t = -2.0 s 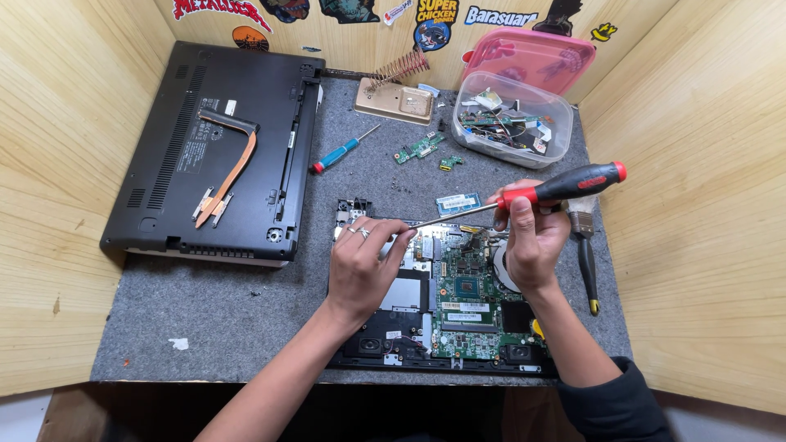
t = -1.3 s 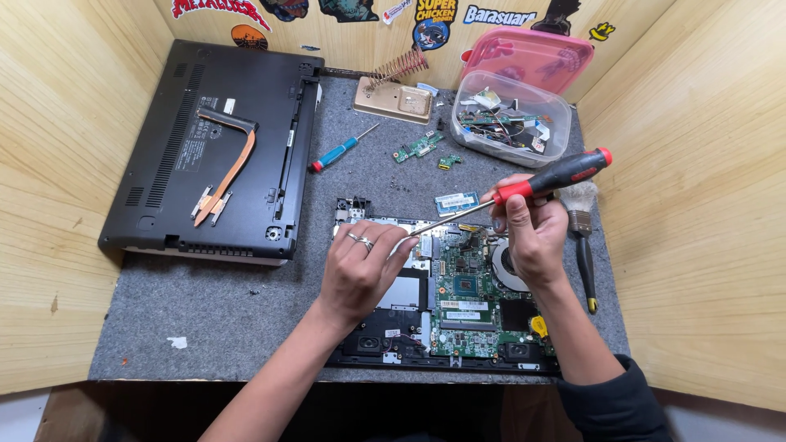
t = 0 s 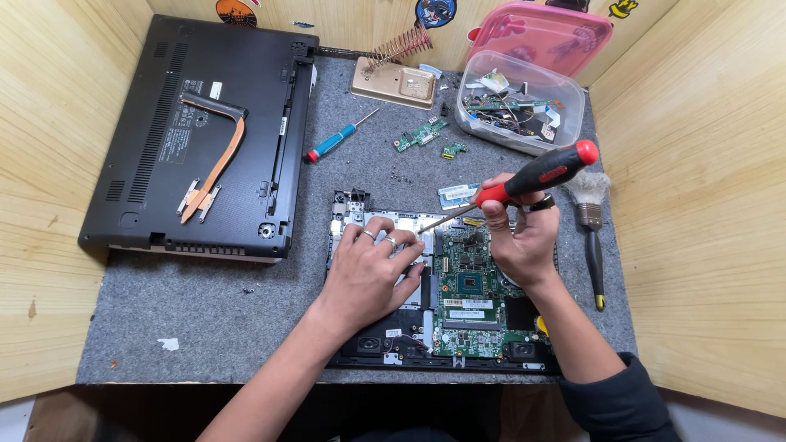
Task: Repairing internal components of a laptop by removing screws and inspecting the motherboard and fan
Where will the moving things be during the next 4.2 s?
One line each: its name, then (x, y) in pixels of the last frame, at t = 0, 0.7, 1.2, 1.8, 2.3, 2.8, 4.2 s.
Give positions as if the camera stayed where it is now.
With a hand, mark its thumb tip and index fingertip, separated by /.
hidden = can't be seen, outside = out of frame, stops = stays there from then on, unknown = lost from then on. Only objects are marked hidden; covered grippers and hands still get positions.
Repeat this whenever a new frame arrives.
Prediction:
large red and black screwdriver: (516, 183) (474, 185) (479, 181) (444, 157) (477, 159) (480, 166) (514, 148)
left hand: (415, 262)/(419, 251) (417, 260)/(423, 249) (488, 202)/(481, 150) (485, 177)/(479, 125) (480, 161)/(499, 149) (533, 172)/(530, 150) (539, 170)/(518, 126)
right hand: (488, 201)/(488, 185) (439, 209)/(456, 195) (427, 201)/(449, 200) (433, 206)/(443, 194) (444, 218)/(440, 208) (446, 208)/(438, 197) (443, 213)/(447, 198)

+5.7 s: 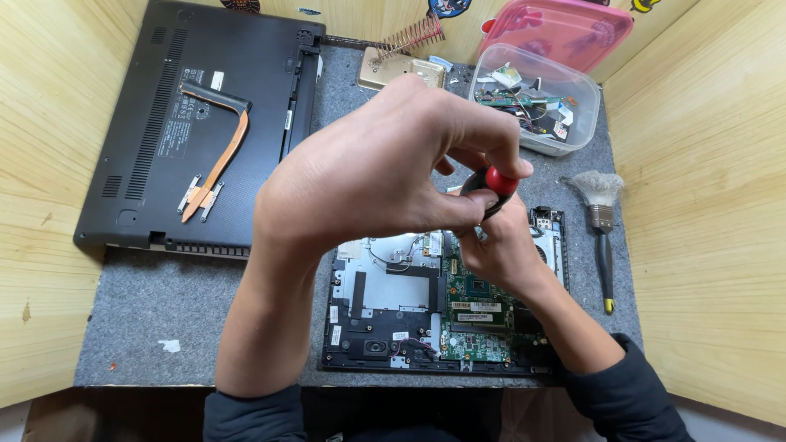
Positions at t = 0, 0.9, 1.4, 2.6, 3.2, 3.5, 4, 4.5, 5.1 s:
large red and black screwdriver: (485, 193) (479, 181) (488, 175) (572, 164) (601, 150) (594, 151) (584, 150) (577, 151) (577, 153)
left hand: (476, 194)/(499, 196) (487, 177)/(512, 176) (511, 179)/(518, 166) (536, 192)/(569, 186) (421, 228)/(421, 224) (420, 253)/(417, 242) (418, 250)/(415, 249) (418, 253)/(408, 247) (416, 246)/(411, 245)
right hand: (462, 213)/(452, 203) (448, 221)/(435, 212) (458, 207)/(441, 215) (504, 203)/(504, 171) (581, 141)/(581, 131) (576, 139)/(578, 130) (565, 138)/(568, 130) (557, 141)/(561, 131) (556, 142)/(558, 131)

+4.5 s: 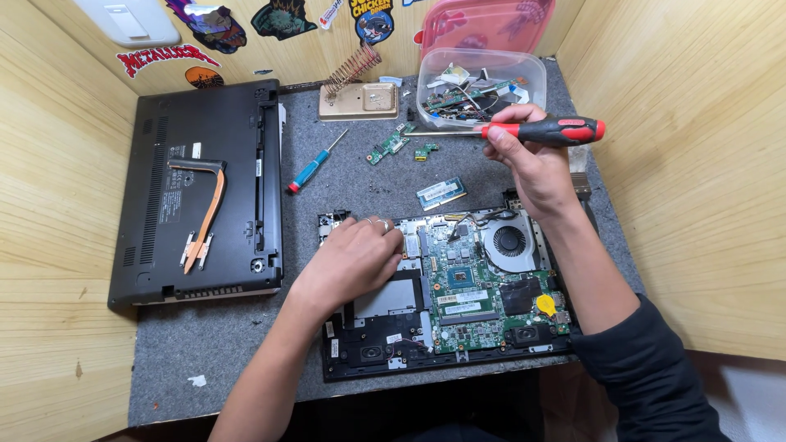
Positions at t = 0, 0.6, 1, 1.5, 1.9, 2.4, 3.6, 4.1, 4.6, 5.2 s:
left hand: (396, 257)/(386, 254) (389, 252)/(385, 252) (395, 258)/(390, 258) (392, 258)/(401, 259) (405, 263)/(412, 263) (391, 255)/(393, 256) (395, 253)/(395, 256) (393, 257)/(395, 259) (391, 253)/(391, 257) (392, 253)/(389, 254)

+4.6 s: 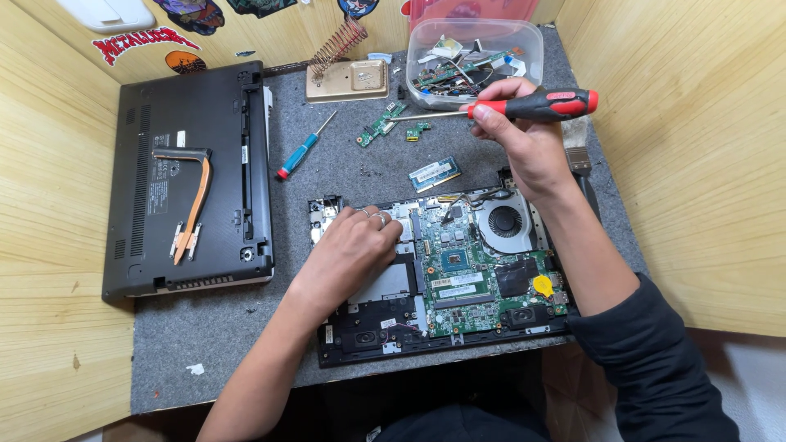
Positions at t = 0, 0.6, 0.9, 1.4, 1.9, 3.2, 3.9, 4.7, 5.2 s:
large red and black screwdriver: (505, 109) (505, 110) (504, 110) (508, 109) (504, 112) (496, 120) (496, 121) (491, 125) (485, 127)
right hand: (476, 110)/(484, 101) (477, 111)/(484, 100) (475, 112)/(482, 100) (478, 107)/(484, 92) (475, 114)/(481, 98) (464, 123)/(471, 105) (462, 123)/(470, 106) (459, 127)/(467, 110) (454, 131)/(463, 114)

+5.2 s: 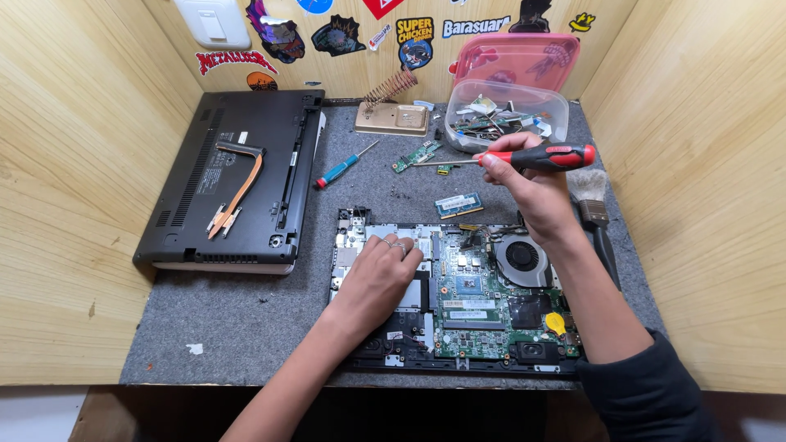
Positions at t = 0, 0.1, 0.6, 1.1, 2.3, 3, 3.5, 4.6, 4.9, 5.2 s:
left hand: (406, 257)/(415, 258) (408, 258)/(415, 258) (405, 257)/(407, 253) (406, 249)/(403, 240) (406, 249)/(409, 243) (408, 247)/(415, 244) (408, 249)/(415, 246) (404, 238)/(408, 234) (378, 222)/(383, 219) (359, 213)/(364, 209)

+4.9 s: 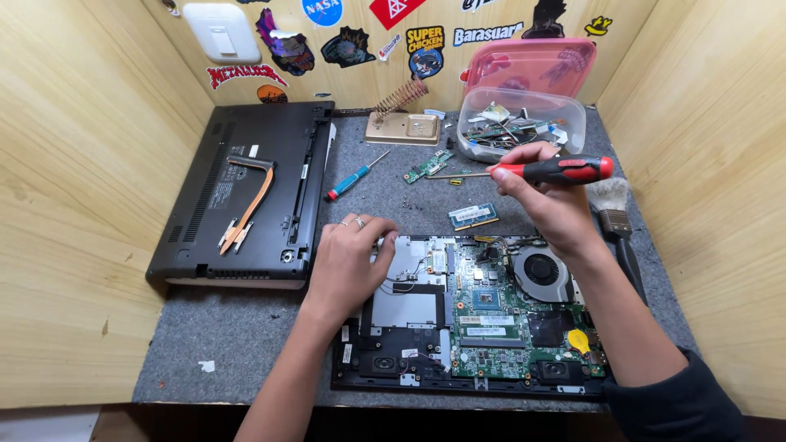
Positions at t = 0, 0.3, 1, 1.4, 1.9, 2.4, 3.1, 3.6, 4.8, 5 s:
large red and black screwdriver: (524, 172) (526, 171) (539, 167) (529, 176) (522, 185) (541, 178) (539, 181) (560, 174) (562, 188) (543, 214)
left hand: (389, 237)/(395, 233) (370, 228)/(374, 223) (379, 275)/(383, 255) (387, 294)/(391, 276) (389, 280)/(388, 281) (384, 299)/(390, 284) (392, 263)/(395, 257) (362, 186)/(357, 176) (354, 186)/(353, 181) (376, 211)/(373, 211)
right hand: (495, 171)/(502, 159) (495, 169)/(504, 159) (512, 157)/(520, 154) (499, 173)/(510, 166) (491, 184)/(502, 174) (509, 170)/(519, 163) (509, 174)/(520, 165) (535, 160)/(536, 161) (537, 190)/(542, 170) (527, 219)/(515, 199)

